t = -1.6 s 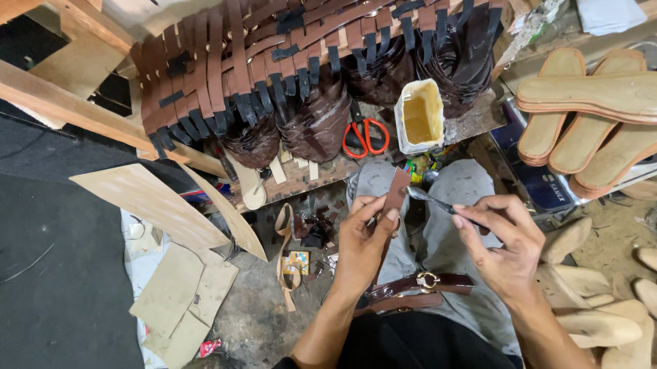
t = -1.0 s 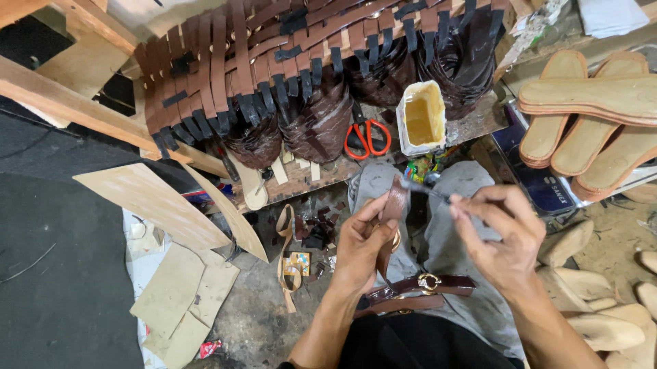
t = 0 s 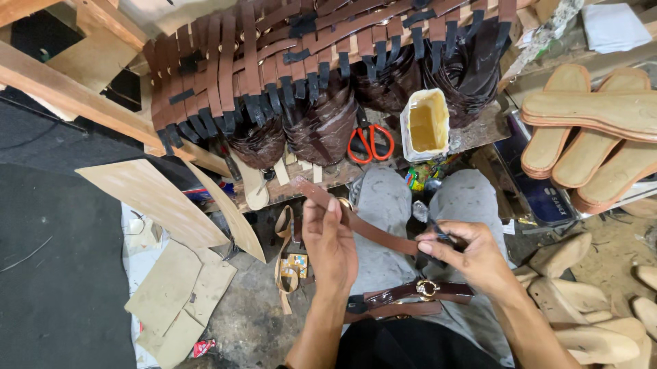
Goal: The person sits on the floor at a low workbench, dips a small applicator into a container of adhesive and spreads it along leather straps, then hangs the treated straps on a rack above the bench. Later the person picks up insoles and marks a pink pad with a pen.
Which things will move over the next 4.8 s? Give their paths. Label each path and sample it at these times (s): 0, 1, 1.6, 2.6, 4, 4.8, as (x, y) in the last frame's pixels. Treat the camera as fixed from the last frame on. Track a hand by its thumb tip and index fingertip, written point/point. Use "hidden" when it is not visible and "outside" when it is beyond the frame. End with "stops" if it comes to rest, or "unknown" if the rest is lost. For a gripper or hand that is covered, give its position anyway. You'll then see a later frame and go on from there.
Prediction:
small glue applicator brush: (435, 229) (422, 214) (427, 211) (462, 194) (439, 133) (467, 160)
brown leather strap with gold ring: (351, 219) (321, 217) (325, 215) (245, 68) (353, 28) (353, 28)
brown leather strap with gold ring: (423, 290) (423, 290) (423, 290) (423, 290) (429, 272) (435, 301)
left hand: (333, 202)/(327, 192) (339, 209)/(348, 206) (337, 210)/(345, 206) (293, 141)/(259, 68) (420, 280)/(429, 262) (433, 287)/(434, 272)
right hand: (423, 250)/(422, 242) (434, 224)/(435, 208) (431, 220)/(432, 203) (462, 199)/(467, 188) (444, 141)/(446, 137) (476, 170)/(478, 159)

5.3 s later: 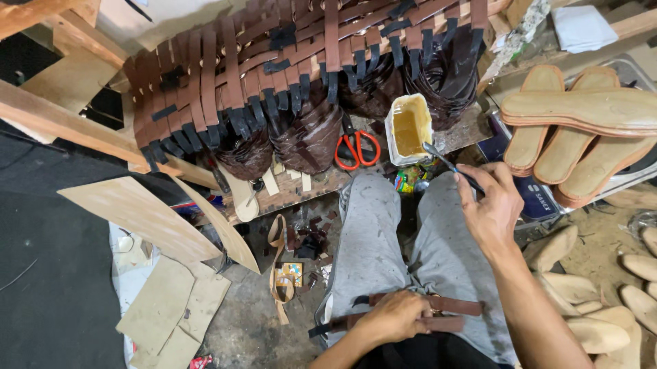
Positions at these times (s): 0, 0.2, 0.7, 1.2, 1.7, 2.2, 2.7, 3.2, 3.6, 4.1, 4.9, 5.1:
small glue applicator brush: (453, 168) (457, 172) (447, 189) (432, 213) (422, 196) (423, 200) (421, 239) (419, 211) (404, 222) (405, 215) (411, 220) (410, 218)
brown leather strap with gold ring: (423, 301) (423, 296) (391, 230) (377, 229) (379, 238) (373, 239) (340, 219) (323, 221) (321, 225) (320, 221) (314, 227) (313, 225)
left hand: (428, 334)/(426, 317) (428, 317)/(423, 301) (399, 235)/(398, 213) (390, 234)/(384, 207) (389, 247)/(384, 208) (376, 239)/(377, 202) (388, 244)/(385, 223) (352, 217)/(354, 211) (348, 219)/(350, 212) (343, 216)/(346, 214) (340, 218)/(343, 219) (339, 221)/(337, 215)
right hand: (456, 180)/(460, 169) (458, 181)/(462, 168) (455, 209)/(451, 189) (442, 221)/(442, 204) (436, 210)/(436, 193) (433, 212)/(433, 194) (411, 253)/(413, 252) (431, 226)/(426, 206) (415, 232)/(413, 215) (420, 228)/(417, 211) stops

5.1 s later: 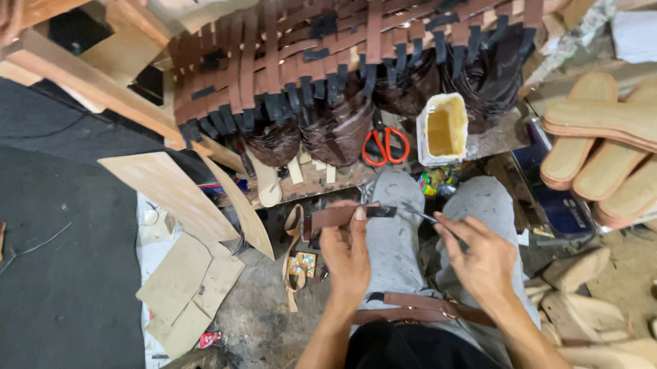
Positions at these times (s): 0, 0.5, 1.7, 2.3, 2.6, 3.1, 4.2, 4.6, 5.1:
small glue applicator brush: (433, 220) (491, 226) (521, 237) (515, 231) (486, 183) (450, 139) (444, 198) (450, 222) (449, 258)
brown leather strap with gold ring: (337, 216) (216, 129) outside (398, 37) stops
brown leather strap with gold ring: (436, 304) (436, 304) (436, 304) (436, 304) (448, 312) (382, 251) (386, 256) (384, 257) (355, 229)
left hand: (361, 215)/(359, 209) (243, 149)/(226, 120) (396, 28)/(395, 14) (430, 279)/(441, 260) (448, 321)/(451, 310) (384, 250)/(377, 232) (391, 251)/(397, 214) (386, 247)/(399, 219) (382, 251)/(373, 221)
right hand: (442, 233)/(441, 214) (494, 236)/(497, 220) (524, 246)/(528, 229) (515, 241)/(523, 224) (490, 195)/(501, 182) (459, 135)/(463, 134) (457, 221)/(463, 207) (458, 225)/(464, 211) (428, 269)/(431, 258)

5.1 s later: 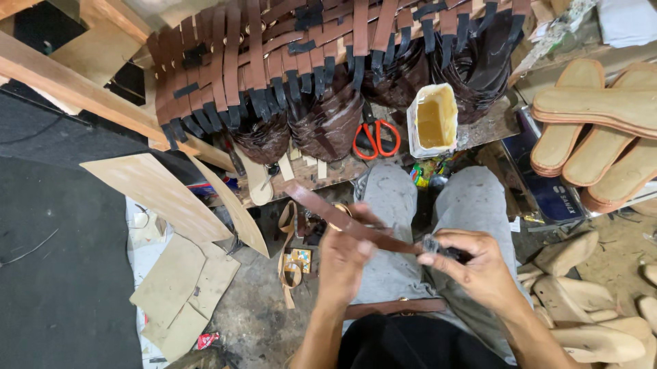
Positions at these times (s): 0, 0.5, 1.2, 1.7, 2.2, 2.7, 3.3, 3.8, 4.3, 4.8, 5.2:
small glue applicator brush: (443, 249) (446, 214) (419, 219) (434, 217) (426, 215) (448, 191) (452, 199) (445, 201) (441, 208) (449, 176) (443, 129)
brown leather strap with gold ring: (349, 224) (352, 221) (335, 221) (331, 220) (330, 219) (309, 207) (228, 105) (313, 36) (491, 1) stops
brown leather strap with gold ring: (395, 306) (395, 306) (395, 306) (395, 306) (395, 306) (395, 306) (395, 306) (395, 306) (395, 306) (389, 307) (388, 286)
left hand: (377, 245)/(367, 216) (374, 221)/(380, 217) (356, 211)/(366, 211) (353, 211)/(362, 211) (352, 212)/(365, 215) (334, 215)/(323, 205) (249, 140)/(223, 103) (308, 66)/(280, 17) outside (415, 310)/(422, 289) (414, 281)/(415, 275)
right hand: (423, 260)/(426, 250) (442, 229)/(443, 211) (435, 227)/(437, 214) (442, 224)/(440, 208) (436, 226)/(435, 209) (457, 200)/(457, 192) (455, 206)/(454, 200) (448, 207)/(447, 202) (444, 213)/(442, 207) (459, 190)/(469, 170) (450, 135)/(451, 129)

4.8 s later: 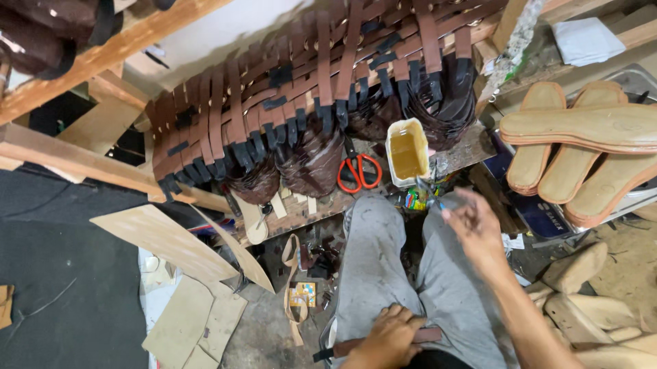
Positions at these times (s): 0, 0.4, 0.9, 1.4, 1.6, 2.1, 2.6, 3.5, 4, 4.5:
small glue applicator brush: (436, 201) (425, 156) (440, 176) (424, 220) (429, 231) (431, 244) (420, 230) (425, 279) (417, 270) (414, 256)
brown leather strap with gold ring: (388, 340) (385, 317) (352, 258) (370, 267) (361, 260) (366, 260) (367, 271) (335, 263) (370, 260) (324, 250)
left hand: (419, 341)/(424, 318) (414, 310)/(414, 304) (371, 263)/(357, 243) (367, 247)/(380, 232) (377, 256)/(371, 231) (377, 252)/(376, 232) (382, 264)/(378, 234) (324, 244)/(318, 236) (395, 282)/(393, 265) (343, 247)/(349, 243)
right hand: (446, 214)/(455, 194) (432, 161)/(433, 155) (450, 181)/(452, 173) (432, 235)/(430, 220) (437, 240)/(436, 226) (437, 251)/(436, 236) (430, 241)/(431, 226) (406, 293)/(407, 281) (405, 282)/(405, 271) (425, 262)/(421, 247)

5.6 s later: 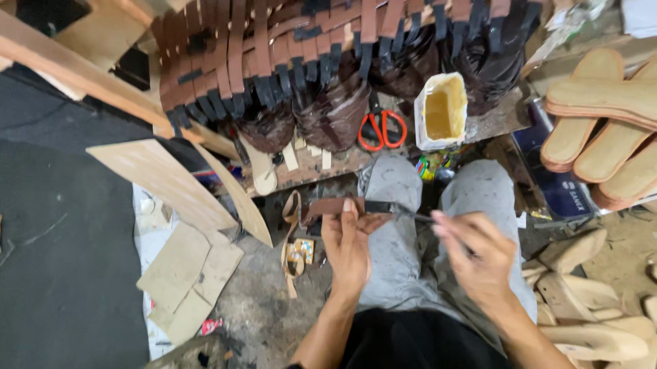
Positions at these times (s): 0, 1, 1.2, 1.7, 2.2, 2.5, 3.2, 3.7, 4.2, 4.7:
small glue applicator brush: (427, 218) (462, 184) (461, 192) (453, 195) (455, 197) (454, 195) (465, 183) (471, 163) (474, 166) (455, 84)
brown leather strap with gold ring: (335, 206) (319, 188) (308, 160) outside outside outside outside hidden hidden hidden
left hand: (345, 207)/(351, 205) (343, 199)/(338, 192) (329, 185)/(303, 146) (472, 23)/outside (430, 59)/(431, 31) (377, 193)/(366, 169) (404, 212)/(387, 183) (408, 213)/(392, 186) (414, 243)/(397, 211) (393, 239)/(376, 210)
right hand: (441, 225)/(442, 212) (466, 191)/(468, 178) (462, 194)/(464, 185) (456, 199)/(458, 188) (455, 200)/(458, 190) (455, 198)/(458, 188) (467, 186)/(470, 177) (472, 178)/(477, 159) (473, 176)/(478, 163) (476, 99)/(472, 85)

